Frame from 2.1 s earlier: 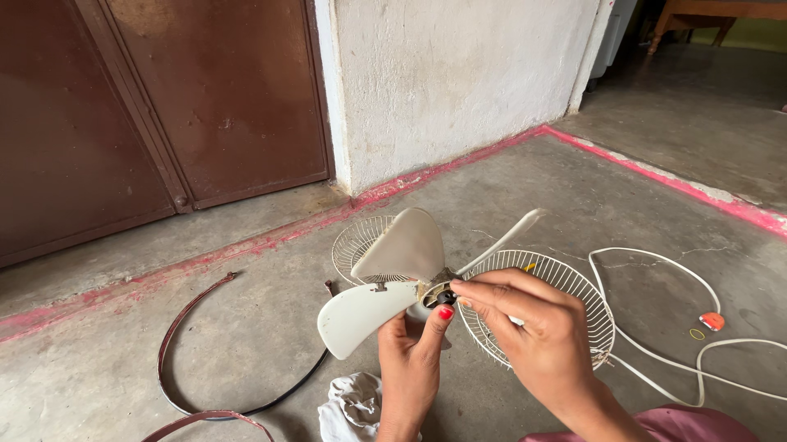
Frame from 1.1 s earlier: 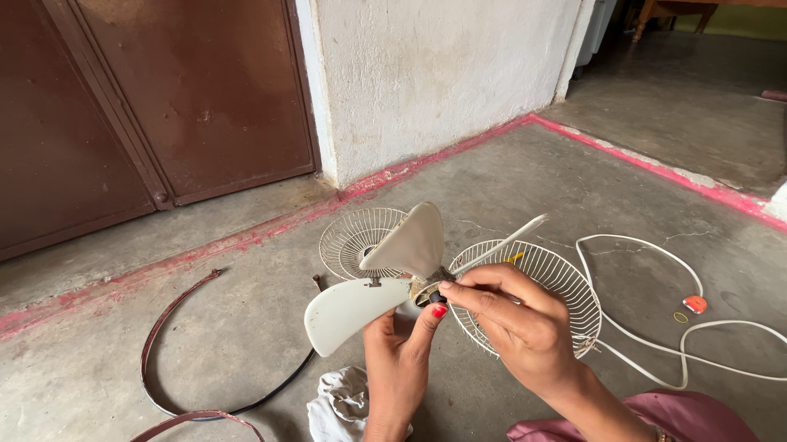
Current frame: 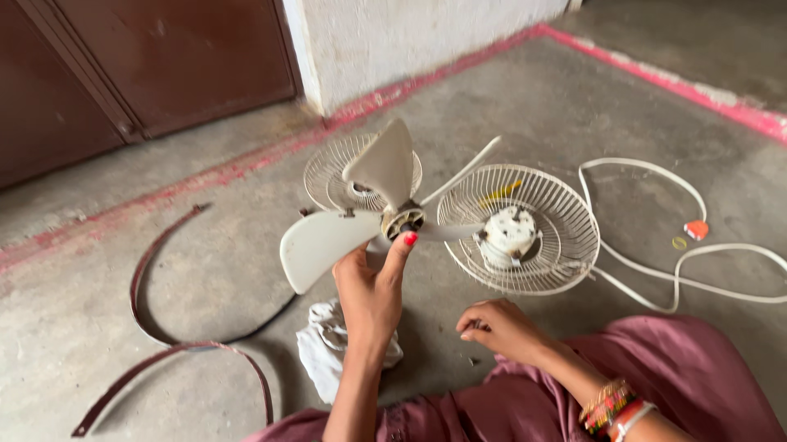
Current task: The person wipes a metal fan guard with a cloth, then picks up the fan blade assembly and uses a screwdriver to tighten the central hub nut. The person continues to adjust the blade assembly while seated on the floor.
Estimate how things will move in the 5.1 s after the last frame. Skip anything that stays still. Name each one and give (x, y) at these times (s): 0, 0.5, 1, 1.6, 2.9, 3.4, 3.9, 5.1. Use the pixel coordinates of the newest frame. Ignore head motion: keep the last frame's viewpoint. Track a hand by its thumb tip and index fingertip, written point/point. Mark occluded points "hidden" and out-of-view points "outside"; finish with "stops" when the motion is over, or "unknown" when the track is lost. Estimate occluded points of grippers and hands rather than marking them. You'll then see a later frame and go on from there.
white fan blade assembly: (402, 221) (429, 256) (428, 257) (416, 233) (553, 168) (679, 137) (659, 147) (639, 151)
small metal screw: (473, 361) (473, 361) (463, 358) (452, 355) outside outside outside outside
left hand: (414, 233)/(393, 220) (438, 265)/(417, 262) (436, 265)/(416, 266) (424, 241)/(405, 236) (568, 184)/(542, 166) (696, 151)/(668, 141) (675, 163)/(645, 153) (661, 164)/(625, 163)
right hand: (463, 333)/(460, 327) (462, 368)/(455, 353) (445, 364)/(444, 361) (454, 358)/(452, 347) (658, 181)/(661, 161) (730, 148)/(731, 129) (726, 149)/(730, 130) (695, 152)/(704, 132)

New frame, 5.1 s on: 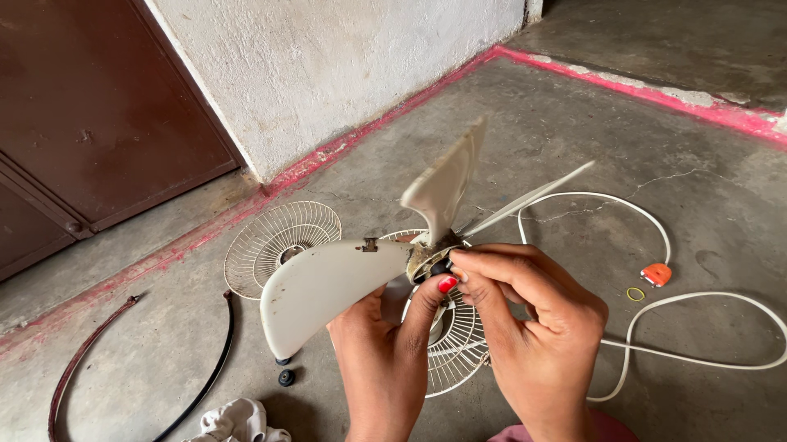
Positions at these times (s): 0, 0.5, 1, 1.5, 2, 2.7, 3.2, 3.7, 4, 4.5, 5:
white fan blade assembly: (430, 260) (421, 267) (417, 267) (416, 268) (393, 262) (377, 228) (383, 213) (366, 231) (333, 260) (229, 370) (233, 390)
yellow screwdriver: (429, 249) (429, 249) (429, 249) (429, 249) (429, 249) (429, 249) (429, 249) (473, 216) (525, 132) (377, 277) outside
small metal screw: (450, 265) (441, 262) (431, 259) (413, 256) (395, 253) (375, 222) (381, 209) (364, 227) (316, 277) (232, 365) (240, 386)
left hand: (448, 278)/(423, 272) (436, 286)/(407, 268) (428, 284)/(423, 268) (427, 283)/(421, 276) (392, 274)/(401, 261) (378, 237)/(395, 238) (384, 221)/(395, 221) (365, 239)/(378, 240) (331, 270)/(339, 264) (231, 384)/(235, 365) (234, 408)/(230, 391)
right hand: (468, 268)/(466, 247) (456, 279)/(448, 259) (449, 276)/(447, 249) (448, 266)/(443, 248) (423, 277)/(412, 249) (489, 214)/(485, 208) (449, 223)/(423, 222) (473, 213)/(470, 218) (530, 125)/(544, 130) (456, 228)/(460, 183) (38, 388)/(77, 346)

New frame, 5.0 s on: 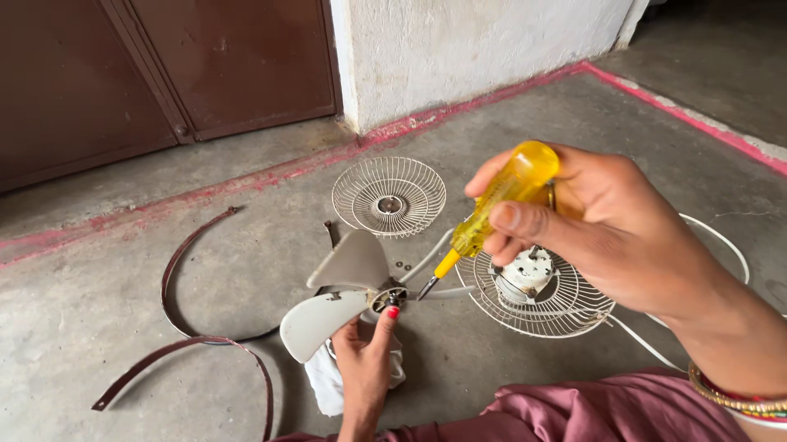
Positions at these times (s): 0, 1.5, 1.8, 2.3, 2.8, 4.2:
white fan blade assembly: (387, 298) (394, 293) (396, 299) (407, 313) (405, 320) (410, 318)
yellow screwdriver: hidden hidden hidden (426, 315) (453, 359) (445, 329)
left hand: (391, 313)/(380, 299) (403, 304)/(382, 284) (404, 311)/(390, 292) (417, 326)/(397, 302) (412, 331)/(408, 317) (418, 334)/(402, 313)
right hand: (501, 214)/(475, 198) (431, 186)/(419, 151) (457, 213)/(453, 187) (488, 285)/(477, 255) (519, 281)/(488, 266) (506, 303)/(480, 273)

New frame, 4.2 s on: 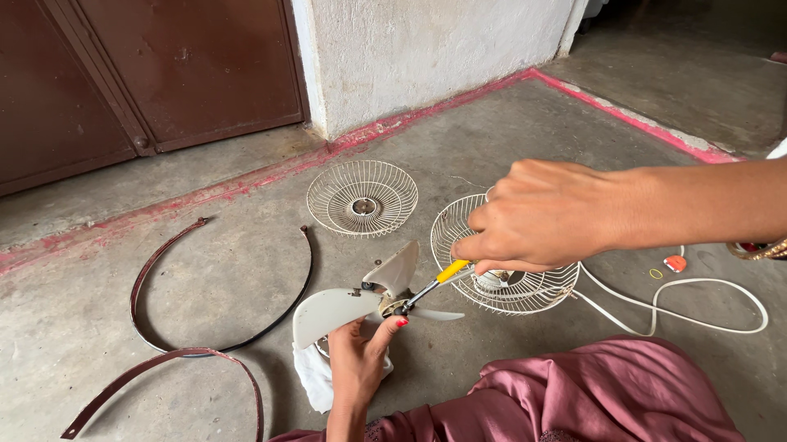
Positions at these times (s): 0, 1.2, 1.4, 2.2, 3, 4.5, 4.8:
white fan blade assembly: (395, 306) (398, 314) (406, 311) (368, 302) (379, 311) (426, 315) (429, 311)
yellow screwdriver: (457, 265) (461, 274) (445, 303) (483, 312) (441, 355) outside outside
small metal screw: hidden hidden hidden hidden hidden outside (477, 424)
left hand: (404, 319)/(387, 302) (407, 328)/(388, 317) (411, 328)/(404, 314) (375, 308)/(354, 316) (385, 319)/(377, 315) (431, 330)/(419, 314) (432, 327)/(418, 307)
right hand: (485, 275)/(459, 252) (506, 265)/(483, 258) (471, 293)/(453, 277) (490, 325)/(493, 305) (442, 366)/(442, 349) outside (490, 441)/(486, 426)

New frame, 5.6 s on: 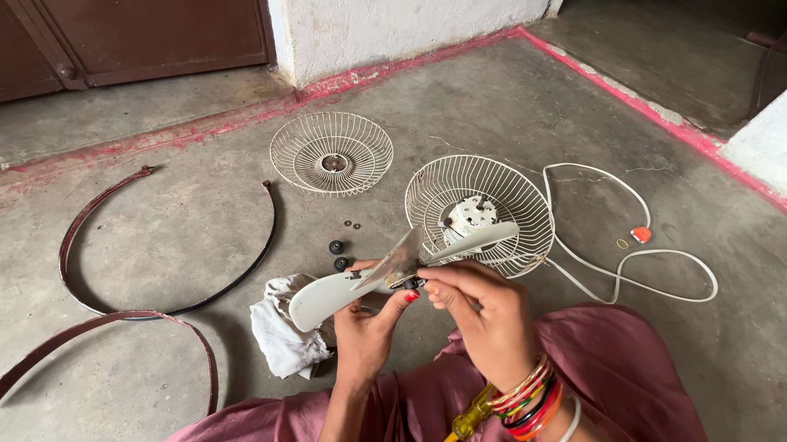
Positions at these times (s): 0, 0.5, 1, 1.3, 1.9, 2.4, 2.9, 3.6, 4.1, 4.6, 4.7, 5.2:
white fan blade assembly: (401, 279) (409, 276) (411, 276) (401, 271) (386, 269) (392, 276) (407, 240) (471, 233) (437, 251) (447, 258) (447, 260) (447, 265)
small metal screw: (419, 281) (423, 283) (427, 292) (418, 349) (418, 349) (459, 298) (524, 217) (499, 226) (495, 239) (489, 250) (488, 253) (479, 257)
left hand: (413, 293)/(397, 267) (423, 295)/(410, 266) (420, 292)/(405, 263) (407, 289)/(388, 271) (393, 281)/(374, 265) (399, 289)/(382, 274) (430, 260)/(388, 246) (483, 251)/(450, 236) (450, 266)/(421, 253) (462, 272)/(432, 260) (462, 276)/(434, 265) (464, 279)/(429, 269)
right hand: (436, 288)/(426, 270) (438, 290)/(435, 269) (439, 295)/(439, 277) (450, 288)/(444, 276) (410, 351)/(418, 355) (402, 351)/(408, 347) (527, 232)/(518, 217) (498, 243)/(489, 227) (493, 248)/(487, 235) (488, 254)/(482, 240) (484, 255)/(480, 245) (474, 256)/(470, 252)

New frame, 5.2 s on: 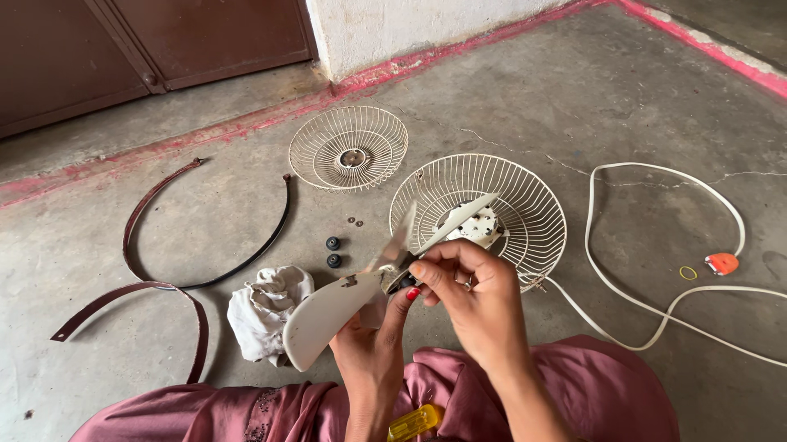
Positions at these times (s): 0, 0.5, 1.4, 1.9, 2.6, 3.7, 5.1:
right hand: (416, 269)/(418, 264) (405, 273)/(406, 261) (403, 279)/(405, 266) (407, 281)/(408, 272) (428, 284)/(421, 275) (415, 283)/(407, 269) (411, 279)/(406, 273)

